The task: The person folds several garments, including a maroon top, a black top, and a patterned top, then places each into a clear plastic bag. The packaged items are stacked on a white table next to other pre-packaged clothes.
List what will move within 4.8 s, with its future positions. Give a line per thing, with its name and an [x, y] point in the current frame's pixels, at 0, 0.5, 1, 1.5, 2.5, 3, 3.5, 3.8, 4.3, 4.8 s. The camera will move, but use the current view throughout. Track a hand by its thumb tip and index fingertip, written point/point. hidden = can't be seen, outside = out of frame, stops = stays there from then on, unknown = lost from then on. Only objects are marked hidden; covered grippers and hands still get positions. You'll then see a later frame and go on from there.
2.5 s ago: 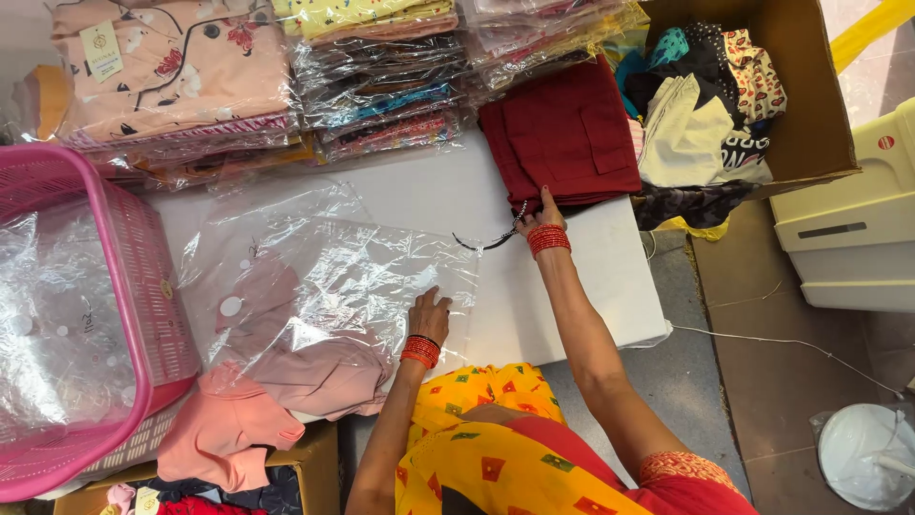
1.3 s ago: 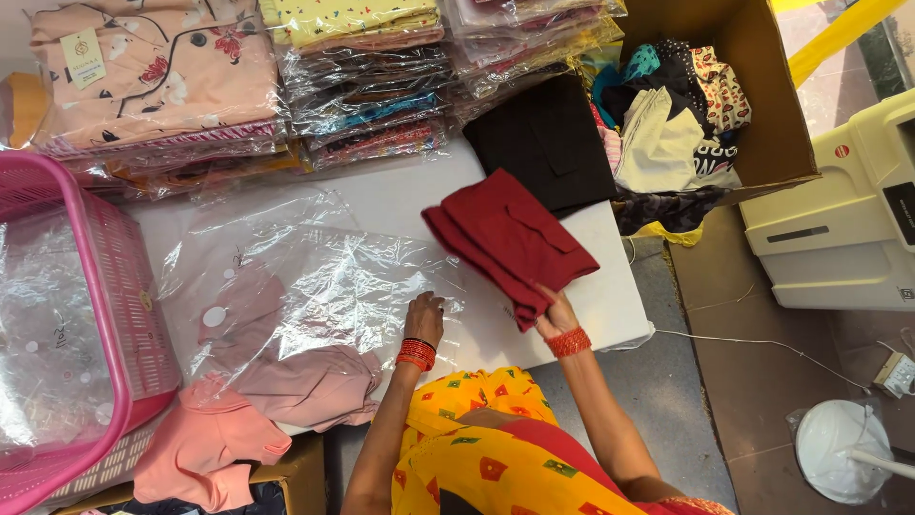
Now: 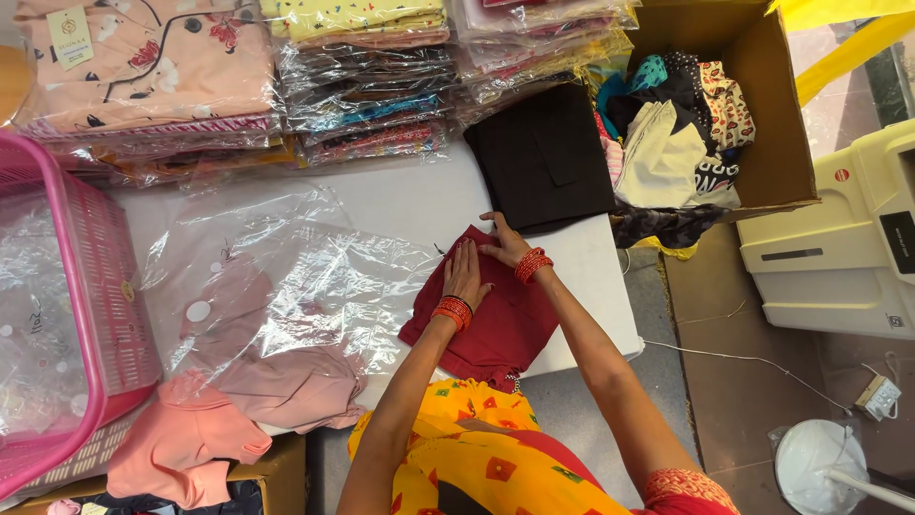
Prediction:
maroon folded garment: [483, 312] [488, 316] [490, 317] [487, 310] [493, 308] [497, 306] [485, 289] [475, 275] [476, 267] [488, 268]
left hand: [490, 286]/[471, 240] [488, 265]/[482, 256] [470, 293]/[457, 265] [461, 307]/[432, 283] [440, 295]/[434, 296] [461, 315]/[439, 305] [457, 311]/[443, 298] [465, 312]/[452, 294] [481, 309]/[473, 318] [421, 322]/[408, 304]
right hand: [479, 245]/[487, 216] [486, 263]/[479, 237] [478, 246]/[479, 239] [487, 244]/[496, 222] [479, 248]/[489, 225] [505, 334]/[535, 331] [515, 310]/[527, 285] [467, 314]/[489, 274] [480, 325]/[476, 279] [524, 315]/[505, 283]

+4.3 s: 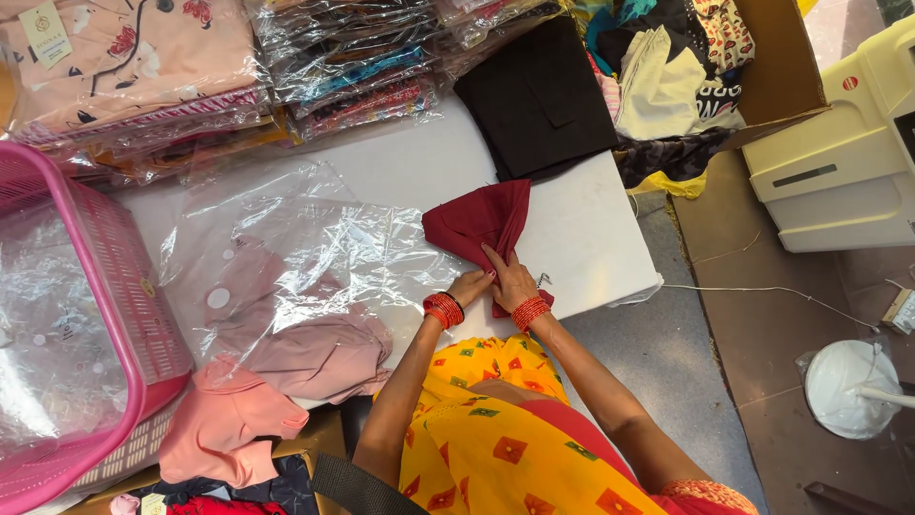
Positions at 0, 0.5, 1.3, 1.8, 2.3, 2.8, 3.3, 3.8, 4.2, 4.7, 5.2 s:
maroon folded garment: [483, 232] [496, 229] [479, 290] [485, 273] [433, 267] [418, 246] [422, 253] [427, 253] [413, 247] [421, 245] [420, 238]
clear plastic bag: [360, 262] [357, 264] [381, 239] [394, 235] [414, 251] [469, 261] [453, 265] [456, 262] [446, 256] [452, 253] [454, 249]
left hand: [492, 273]/[485, 284] [435, 292]/[420, 276] [440, 264]/[451, 254] [449, 283]/[457, 260] [506, 302]/[512, 271] [557, 321]/[568, 292] [494, 317]/[488, 299] [497, 337]/[497, 298] [486, 349]/[487, 324] [457, 331]/[450, 341] [450, 313]/[450, 317]
right hand: [493, 288]/[485, 243] [537, 272]/[515, 241] [530, 303]/[497, 298] [528, 292]/[504, 269] [485, 294]/[480, 283] [457, 294]/[452, 261] [483, 247]/[471, 216] [468, 306]/[453, 276] [450, 292]/[436, 266] [570, 270]/[560, 253] [568, 237]/[569, 244]

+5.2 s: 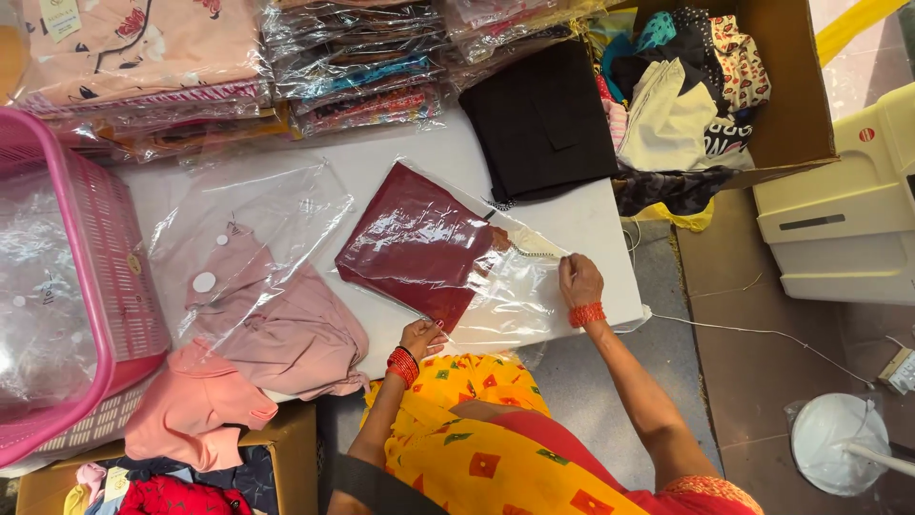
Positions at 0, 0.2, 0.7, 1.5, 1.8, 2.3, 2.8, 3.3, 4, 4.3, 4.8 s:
maroon folded garment: [416, 245] [412, 231] [406, 228] [404, 229] [406, 228] [398, 231] [406, 233] [405, 229] [393, 227] [409, 261] [404, 259]
clear plastic bag: [446, 260] [439, 252] [433, 253] [430, 253] [431, 254] [423, 256] [425, 259] [423, 254] [396, 231] [411, 263] [405, 262]
left hand: [439, 323]/[439, 327] [422, 307]/[421, 307] [423, 334]/[409, 323] [426, 335]/[419, 324] [426, 334]/[417, 323] [427, 334]/[401, 316] [399, 333]/[366, 309] [395, 332]/[381, 309] [345, 308]/[345, 293] [361, 342]/[361, 327] [320, 327]/[298, 326]
right hand: [562, 260]/[563, 267] [547, 322]/[540, 311] [514, 299]/[511, 272] [474, 280]/[468, 264] [495, 310]/[470, 291] [504, 251]/[512, 231] [512, 272]/[514, 259] [512, 266]/[500, 255] [494, 244]/[487, 238] [493, 316]/[494, 315] [429, 364]/[432, 353]

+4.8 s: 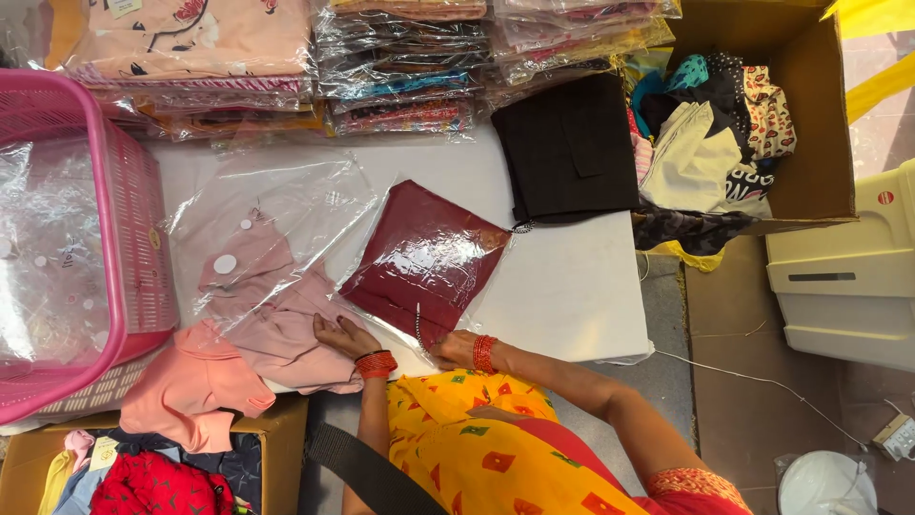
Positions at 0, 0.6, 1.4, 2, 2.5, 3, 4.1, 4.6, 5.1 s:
maroon folded garment: [425, 262] [416, 269] [424, 270] [444, 293] [378, 237] outside outside stops
clear plastic bag: [425, 265] [416, 272] [425, 273] [445, 296] [378, 240] [139, 2] outside stops
left hand: [335, 320]/[314, 317] [398, 297]/[356, 286] [377, 309]/[378, 311] [381, 309]/[383, 307] [316, 272]/[316, 262] [55, 25]/[51, 13] [163, 19]/outside [321, 231]/[280, 199] [322, 243]/[305, 229]
right hand: [439, 368]/[443, 358] [464, 253]/[466, 222] [466, 230]/[471, 230] [491, 281]/[493, 263] [449, 233]/[455, 194] [236, 8]/outside [257, 71]/[265, 19] [429, 264]/[422, 237] [499, 291]/[498, 270]

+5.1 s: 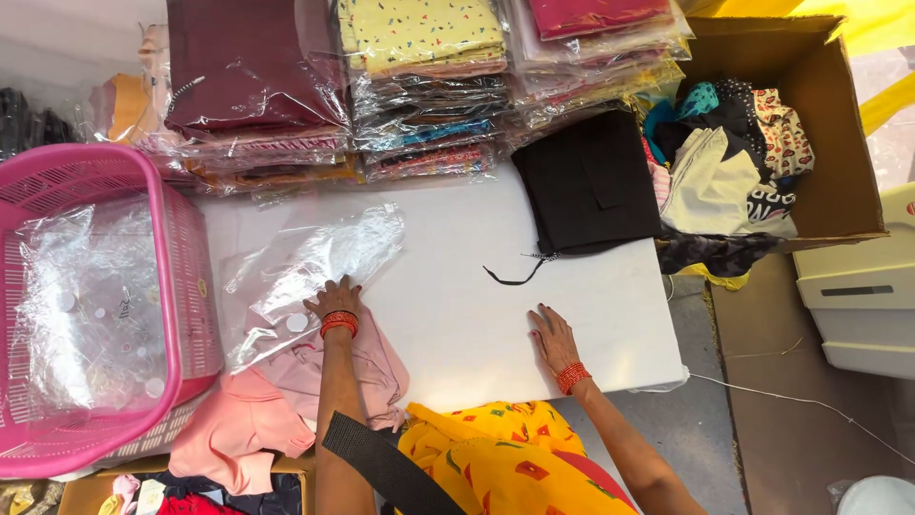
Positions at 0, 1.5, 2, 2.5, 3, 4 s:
clear plastic bag: [315, 275] [309, 266] [426, 240] [445, 255] [473, 271] [427, 299]
clear plastic bag with white sticker: hidden hidden [279, 273] [298, 248] [301, 238] [301, 238]
left hand: [360, 287]/[343, 274] [288, 313]/[285, 272] [316, 299]/[330, 286] [330, 296]/[315, 267] [394, 309]/[376, 286] [384, 326]/[349, 310]
right hand: [533, 332]/[531, 310] [402, 260]/[394, 256] [482, 260]/[480, 258] [489, 281]/[481, 282] [531, 319]/[513, 318] [502, 290]/[496, 287]

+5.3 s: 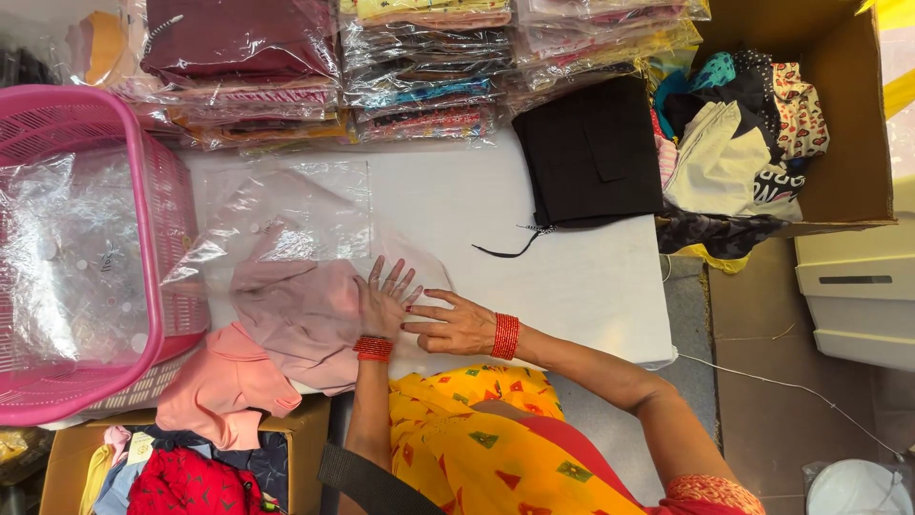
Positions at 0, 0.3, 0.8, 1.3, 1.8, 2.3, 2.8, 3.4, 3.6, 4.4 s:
black folded garment: [589, 152] [589, 152] [589, 152] [595, 148] [590, 149] [586, 140] [591, 144] [595, 160] [573, 233] [557, 283]
clear plastic bag: [307, 250] [371, 251] [374, 229] [383, 235] [384, 232] [378, 233] [374, 229] [386, 235] [381, 231] [383, 240]
left hand: [356, 276]/[382, 257] [409, 327]/[414, 326] [451, 297]/[449, 254] [428, 311]/[447, 279] [433, 317]/[447, 289] [431, 315]/[446, 289] [431, 314]/[447, 292] [435, 312]/[439, 296] [434, 305]/[436, 277] [446, 315]/[452, 278]
right hand: [427, 339]/[428, 338] [459, 297]/[445, 289] [461, 292]/[453, 285] [640, 187]/[679, 195] [645, 176]/[655, 186] [616, 177]/[629, 170] [611, 172]/[627, 184] [603, 205]/[601, 204] [591, 281]/[586, 276] [588, 334]/[581, 328]

